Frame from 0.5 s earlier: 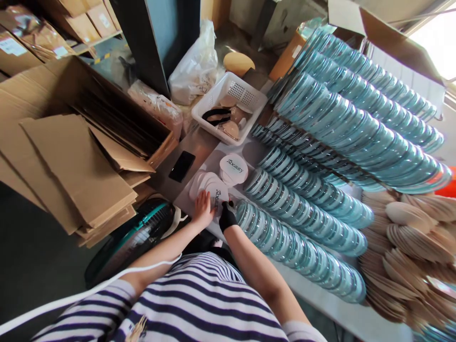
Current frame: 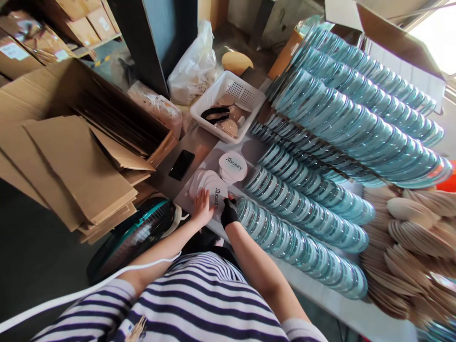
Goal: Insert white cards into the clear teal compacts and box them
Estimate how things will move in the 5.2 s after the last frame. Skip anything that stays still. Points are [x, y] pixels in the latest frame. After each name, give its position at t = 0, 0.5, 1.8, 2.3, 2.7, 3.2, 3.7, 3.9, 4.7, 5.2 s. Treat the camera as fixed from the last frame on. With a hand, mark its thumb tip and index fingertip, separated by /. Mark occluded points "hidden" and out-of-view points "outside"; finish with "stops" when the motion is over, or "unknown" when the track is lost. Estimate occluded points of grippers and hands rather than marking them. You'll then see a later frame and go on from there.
stack of white printed cards: [216, 197] [217, 196] [210, 214] [210, 216] [259, 252] [350, 316] [379, 332] [376, 329] [354, 295] [341, 280]
left hand: [211, 207]/[209, 191] [211, 207]/[209, 190] [207, 221]/[211, 215] [201, 215]/[203, 208] [243, 228]/[243, 222] [307, 286]/[301, 273] [335, 310]/[326, 294] [335, 308]/[326, 292] [333, 284]/[323, 265] [320, 271]/[311, 255]
right hand: [225, 198]/[227, 195] [227, 196]/[230, 195] [209, 223]/[209, 207] [214, 220]/[213, 214] [258, 237]/[260, 212] [334, 295]/[313, 275] [357, 308]/[338, 293] [354, 307]/[331, 290] [357, 292]/[339, 271] [339, 285]/[334, 270]

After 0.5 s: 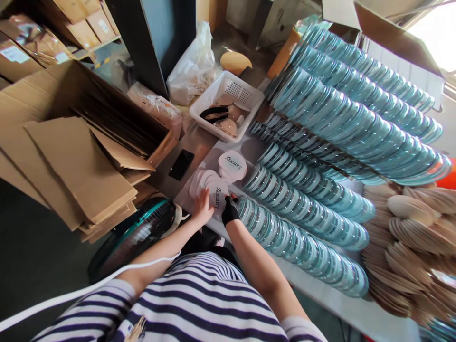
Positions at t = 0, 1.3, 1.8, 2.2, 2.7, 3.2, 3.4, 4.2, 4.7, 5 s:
stack of white printed cards: [217, 195] [210, 213] [210, 215] [265, 257] [373, 331] outside outside [379, 311] [359, 291] [394, 284]
white printed card: hidden hidden hidden hidden hidden hidden hidden hidden [333, 263] [380, 328]
left hand: [211, 207]/[209, 189] [207, 220]/[211, 214] [202, 215]/[203, 207] [243, 226]/[243, 221] [307, 284]/[301, 271] [336, 308]/[327, 292] [335, 306]/[327, 290] [334, 281]/[323, 262] [321, 269]/[312, 253] [348, 261]/[343, 252]
right hand: [227, 195]/[230, 194] [209, 222]/[209, 207] [214, 219]/[213, 213] [257, 235]/[260, 210] [334, 293]/[313, 273] [358, 305]/[338, 291] [355, 304]/[332, 288] [357, 289]/[340, 268] [340, 282]/[334, 268] outside/[376, 335]

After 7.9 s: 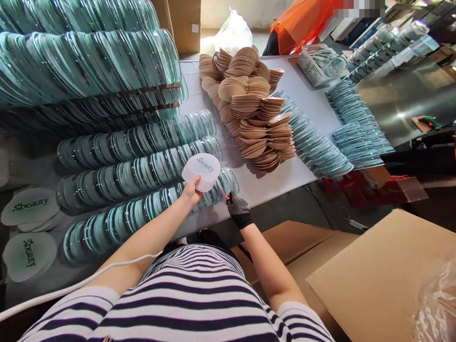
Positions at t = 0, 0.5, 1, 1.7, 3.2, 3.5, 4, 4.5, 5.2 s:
stack of white printed cards: [202, 171] [201, 171] [190, 181] [186, 176] [171, 177] [174, 178] [175, 179] [175, 180] [154, 185]
white printed card: hidden hidden [201, 175] [209, 192] hidden hidden hidden hidden hidden
white printed card: hidden hidden hidden hidden [208, 215] [197, 199] hidden hidden hidden
left hand: [201, 175]/[199, 170] [202, 176]/[199, 170] [199, 186]/[198, 180] [186, 180]/[183, 174] [171, 182]/[169, 177] [173, 183]/[170, 177] [174, 183]/[172, 178] [175, 184]/[172, 178] [154, 192]/[153, 186]
right hand: [226, 195]/[226, 196] [218, 193]/[216, 193] [210, 184]/[210, 175] [211, 203]/[215, 200] [216, 222]/[216, 215] [201, 208]/[204, 204] [199, 201]/[200, 200] [197, 197]/[196, 195] [206, 210]/[211, 205]

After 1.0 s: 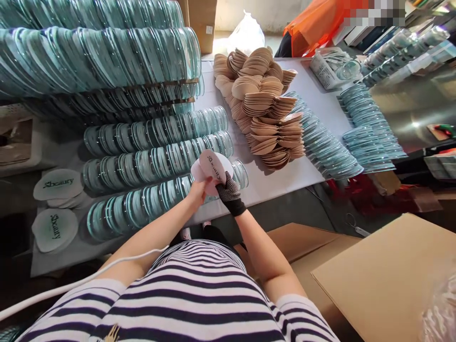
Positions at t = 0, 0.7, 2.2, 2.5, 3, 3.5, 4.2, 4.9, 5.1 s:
stack of white printed cards: [203, 173] [198, 168] [184, 169] [187, 170] [188, 170] [188, 171] [169, 175] [171, 178] [172, 178]
white printed card: [214, 167] [219, 186] hidden hidden hidden hidden hidden hidden hidden
white printed card: hidden hidden [218, 206] [207, 192] hidden hidden hidden hidden hidden
white printed card: hidden hidden hidden hidden hidden hidden [214, 187] [195, 195] [200, 193]
left hand: [212, 178]/[210, 172] [199, 172]/[195, 167] [184, 173]/[183, 169] [186, 174]/[184, 169] [187, 174]/[185, 170] [188, 175]/[185, 169] [169, 181]/[168, 176] stops
right hand: [223, 176]/[222, 168] [221, 196]/[224, 193] [225, 214]/[225, 207] [210, 200]/[213, 197] [209, 193]/[210, 193] [208, 189]/[206, 188] [217, 201]/[221, 197] [197, 207]/[202, 203] [198, 202]/[200, 202]

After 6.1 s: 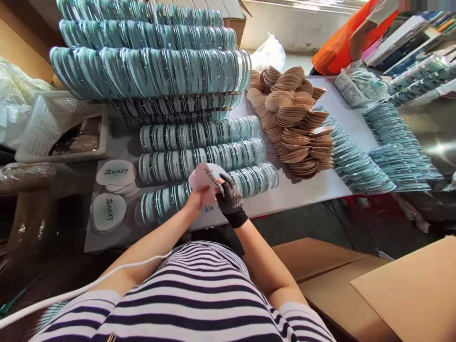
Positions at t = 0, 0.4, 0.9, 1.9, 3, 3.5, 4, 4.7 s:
stack of white printed cards: [201, 181] [191, 176] [195, 178] [193, 182] [184, 175] [185, 176] [178, 183] [172, 176]
white printed card: [209, 178] [223, 212] [217, 197] hidden hidden hidden hidden hidden
white printed card: hidden hidden hidden [201, 177] [206, 201] hidden hidden hidden
white printed card: hidden hidden hidden hidden hidden hidden [192, 180] [190, 201]
left hand: [210, 186]/[209, 180] [191, 179]/[190, 175] [194, 180]/[191, 174] [197, 184]/[195, 178] [184, 179]/[182, 174] [186, 179]/[183, 174] [186, 187]/[185, 183] [173, 179]/[170, 175]
right hand: [217, 185]/[217, 175] [232, 216]/[231, 213] [219, 204]/[224, 204] [211, 183]/[216, 172] [206, 207]/[207, 207] [202, 205]/[199, 206] [193, 191]/[192, 182] [191, 213]/[195, 210]

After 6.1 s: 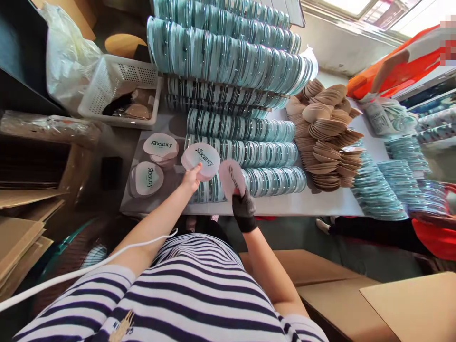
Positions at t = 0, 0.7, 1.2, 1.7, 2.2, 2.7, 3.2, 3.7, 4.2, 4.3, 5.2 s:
stack of white printed cards: [201, 161] [197, 161] [197, 162] [191, 166] [187, 162] [179, 161] [183, 166] [181, 172] [182, 174] [181, 175] [145, 179]
white printed card: [232, 180] [209, 190] hidden hidden hidden hidden hidden hidden hidden hidden hidden
white printed card: hidden hidden hidden [204, 163] [200, 205] [195, 192] hidden hidden hidden hidden hidden
left hand: [203, 165]/[200, 161] [198, 164]/[197, 160] [198, 164]/[196, 160] [202, 172]/[200, 167] [186, 163]/[184, 159] [181, 162]/[178, 159] [184, 167]/[182, 163] [182, 173]/[188, 172] [183, 175]/[185, 174] [181, 175]/[181, 174] [195, 172]/[200, 170]
right hand: [233, 192]/[234, 186] [212, 198]/[212, 198] [205, 195]/[203, 194] [207, 177]/[208, 167] [206, 218]/[207, 209] [198, 200]/[198, 200] [192, 200]/[191, 200] [197, 184]/[189, 191] [197, 185]/[190, 190] unknown

